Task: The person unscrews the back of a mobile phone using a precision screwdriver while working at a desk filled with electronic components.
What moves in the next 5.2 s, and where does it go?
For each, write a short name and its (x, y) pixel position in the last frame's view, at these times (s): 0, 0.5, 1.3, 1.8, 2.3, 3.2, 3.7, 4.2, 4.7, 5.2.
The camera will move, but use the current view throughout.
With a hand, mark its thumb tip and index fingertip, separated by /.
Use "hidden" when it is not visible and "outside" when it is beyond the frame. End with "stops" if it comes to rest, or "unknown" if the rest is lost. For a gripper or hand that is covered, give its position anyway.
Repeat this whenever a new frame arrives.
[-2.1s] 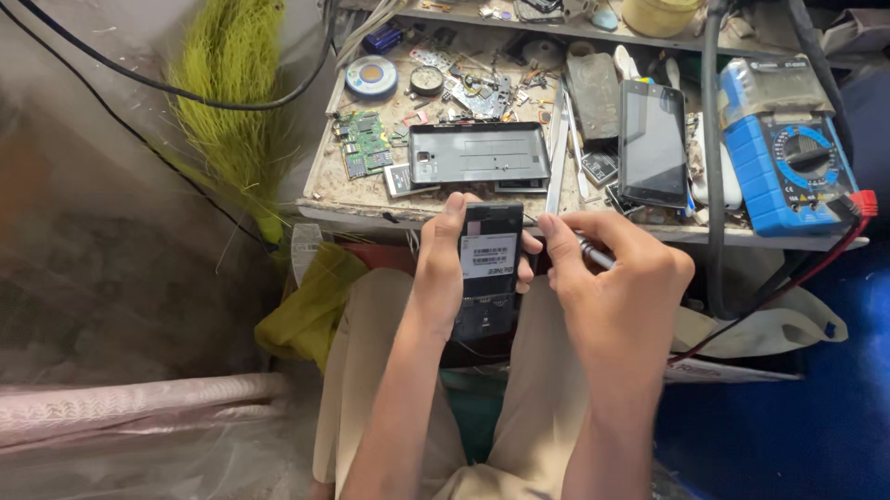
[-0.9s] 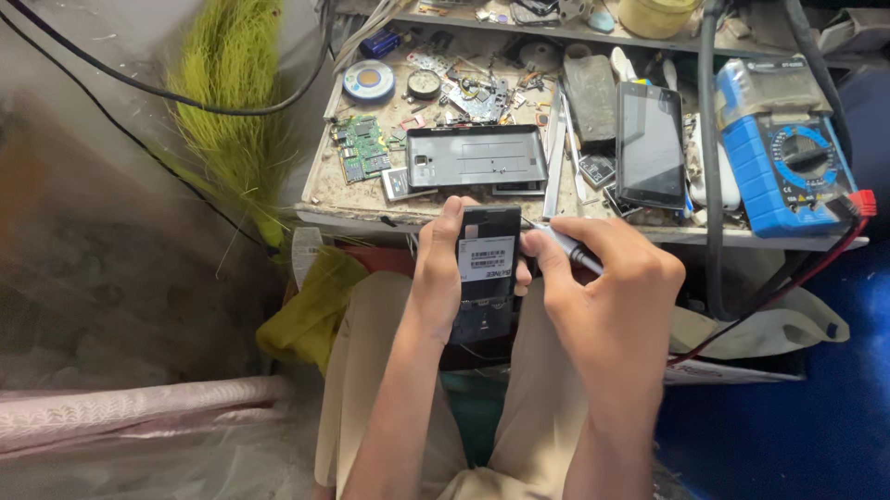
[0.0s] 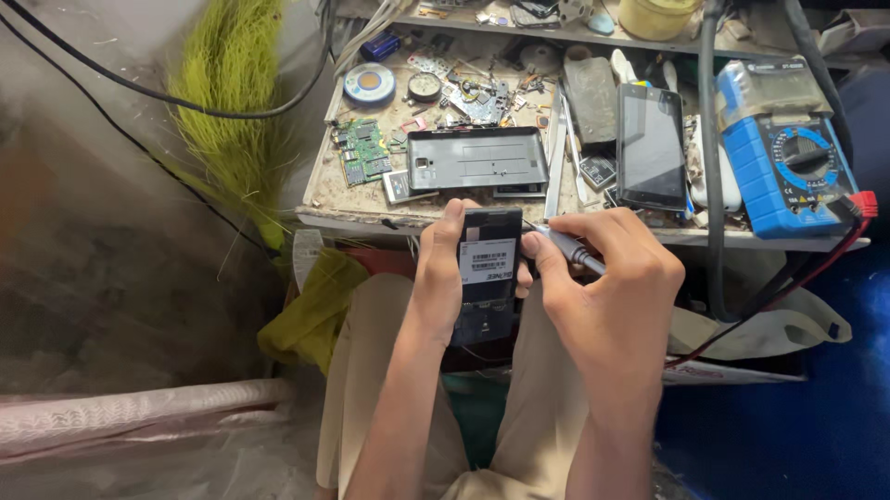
silver precision screwdriver: (570, 247) (569, 245) (570, 250) (576, 251) (588, 259) (576, 252) (582, 245) (577, 246) (656, 232) (554, 158)
right hand: (538, 238)/(559, 223) (541, 236)/(559, 221) (540, 246)/(558, 224) (545, 246)/(567, 228) (554, 245)/(576, 249) (545, 244)/(560, 226) (551, 228)/(568, 229) (547, 241)/(561, 228) (611, 212)/(625, 195) (530, 157)/(543, 141)

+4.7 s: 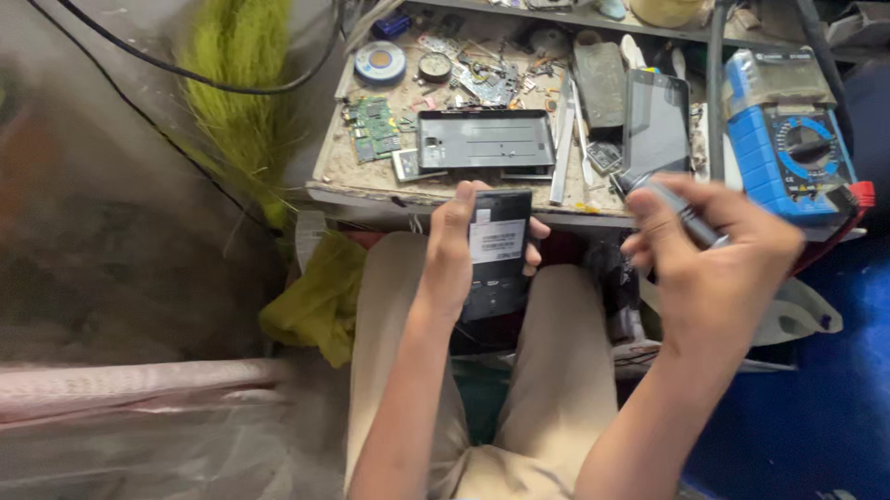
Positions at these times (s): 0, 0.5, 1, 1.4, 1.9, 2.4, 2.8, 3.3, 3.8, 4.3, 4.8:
silver precision screwdriver: (673, 208) (574, 138) (571, 150) (569, 151) (578, 149) (595, 213) (554, 219) (546, 217) stops
left hand: (457, 183)/(513, 207) (474, 186)/(532, 202) (476, 185)/(534, 203) (475, 186)/(530, 203) (474, 187)/(529, 206) (443, 181)/(524, 200) (418, 196)/(501, 193) (423, 193)/(508, 195) (425, 193)/(506, 197) (427, 193)/(504, 192) (425, 190)/(505, 199)
right hand: (631, 188)/(644, 173) (551, 136)/(563, 121) (550, 147)/(558, 137) (551, 149)/(557, 139) (558, 146)/(564, 136) (597, 215)/(589, 200) (544, 220)/(548, 204) (528, 223)/(540, 204) stops

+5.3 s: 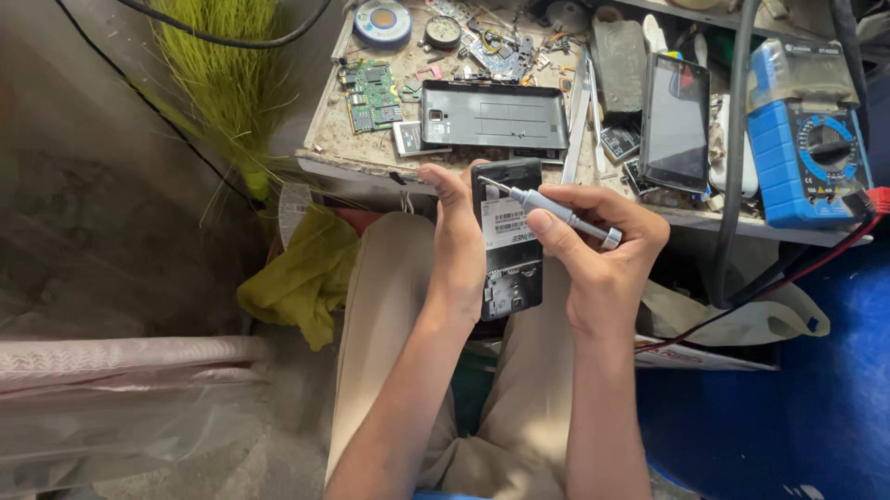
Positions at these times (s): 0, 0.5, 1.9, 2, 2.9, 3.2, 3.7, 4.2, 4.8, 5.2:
black phone with white barcode label: (510, 239) (510, 238) (519, 241) (516, 241) (525, 202) (522, 209) (543, 216) (551, 223) (546, 209) (543, 215)
silver precision screwdriver: (552, 208) (552, 210) (624, 238) (628, 235) (625, 179) (590, 172) (648, 198) (646, 203) (659, 207) (627, 208)
left hand: (424, 169)/(509, 181) (426, 170)/(512, 175) (456, 175)/(529, 193) (446, 165)/(533, 181) (477, 156)/(564, 164) (490, 165)/(544, 173) (513, 171)/(565, 177) (523, 184)/(574, 185) (522, 181)/(558, 183) (522, 189)/(557, 184)
right hand: (534, 216)/(548, 193) (531, 217)/(548, 194) (598, 227)/(620, 208) (600, 231)/(626, 211) (614, 195)/(634, 163) (585, 184)/(605, 165) (639, 190)/(646, 167) (635, 200)/(640, 182) (643, 207)/(650, 189) (616, 205)/(623, 189)

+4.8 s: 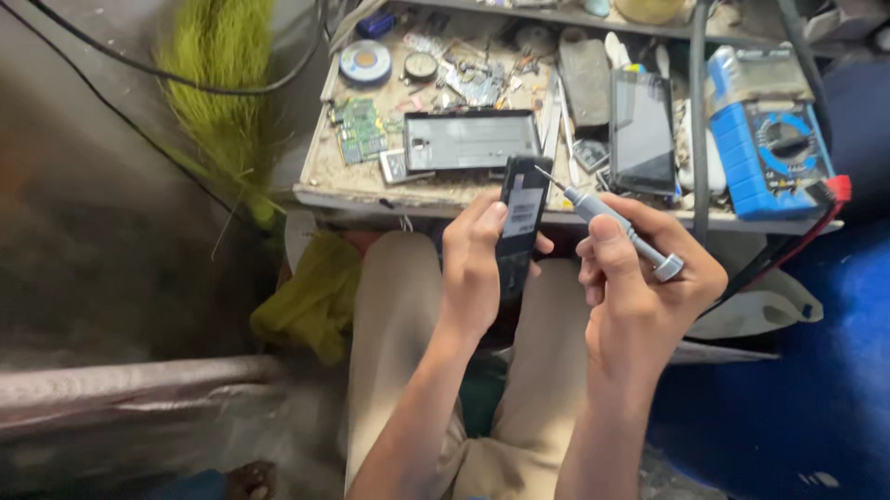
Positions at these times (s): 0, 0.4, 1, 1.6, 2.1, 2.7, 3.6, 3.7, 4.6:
black phone with white barcode label: (519, 228) (517, 234) (517, 237) (517, 239) (521, 239) (523, 238) (527, 236) (528, 236) (532, 242)
silver precision screwdriver: (610, 221) (586, 224) (586, 225) (590, 229) (587, 235) (591, 236) (596, 241) stops
left hand: (493, 205)/(528, 204) (494, 212)/(528, 205) (495, 213)/(529, 209) (498, 218)/(528, 211) (503, 219)/(532, 221) (507, 221)/(535, 226) (539, 233)/(538, 235) (540, 232)/(541, 236) (515, 221)/(539, 242)
right hand: (596, 222)/(603, 206) (575, 222)/(582, 206) (575, 221)/(581, 207) (577, 223)/(581, 208) (575, 218)/(582, 210) (568, 234)/(585, 222) (574, 222)/(591, 217) (568, 242)/(594, 223) (585, 234)/(602, 224)

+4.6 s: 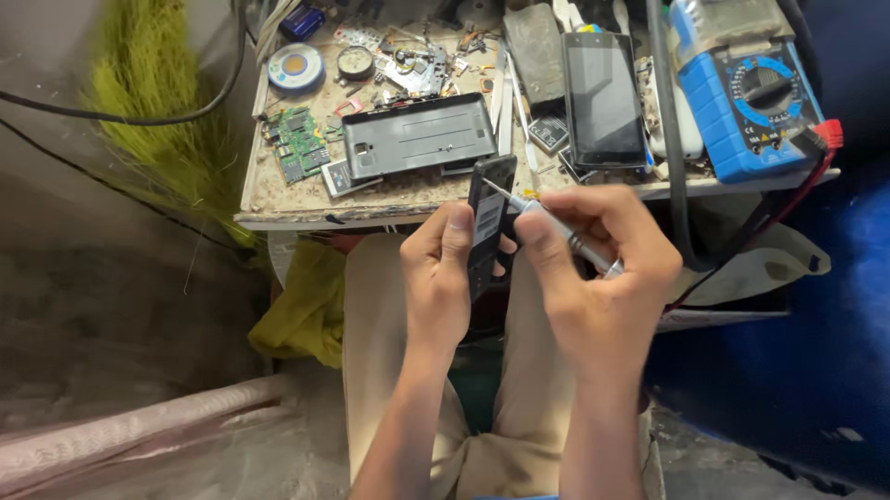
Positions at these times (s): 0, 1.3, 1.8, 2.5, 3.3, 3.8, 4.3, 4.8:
left hand: (459, 209)/(499, 224) (463, 215)/(494, 231) (465, 214)/(497, 230) (470, 217)/(500, 231) (439, 216)/(498, 218) (448, 213)/(498, 220) stops
right hand: (531, 219)/(551, 204) (540, 211)/(548, 209) (527, 214)/(542, 214) (531, 211)/(538, 220) (533, 207)/(539, 219) (515, 223)/(539, 206) (515, 231)/(542, 209) (533, 203)/(540, 212)

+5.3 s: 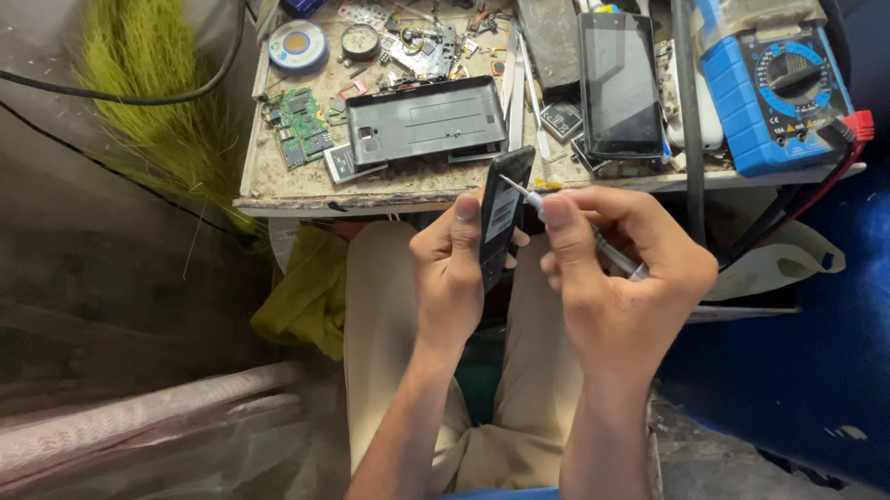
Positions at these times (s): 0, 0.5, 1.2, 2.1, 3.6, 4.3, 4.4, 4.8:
black phone with white barcode label: (502, 219) (473, 220) (478, 225) (474, 222) (480, 227) (486, 226) (489, 222) (482, 228)
silver precision screwdriver: (573, 226) (487, 221) (472, 218) (462, 194) (456, 191) stops
left hand: (466, 202)/(515, 203) (418, 205)/(472, 215) (427, 201)/(483, 205) (423, 194)/(485, 201) (427, 195)/(501, 199) (434, 186)/(505, 189) (437, 185)/(508, 184) (433, 190)/(505, 199)
right hand: (554, 197)/(564, 196) (465, 211)/(487, 193) (443, 209)/(460, 200) (424, 181)/(459, 189) (439, 214)/(436, 174) (420, 207)/(453, 171) (442, 212)/(438, 165) (457, 214)/(473, 195)

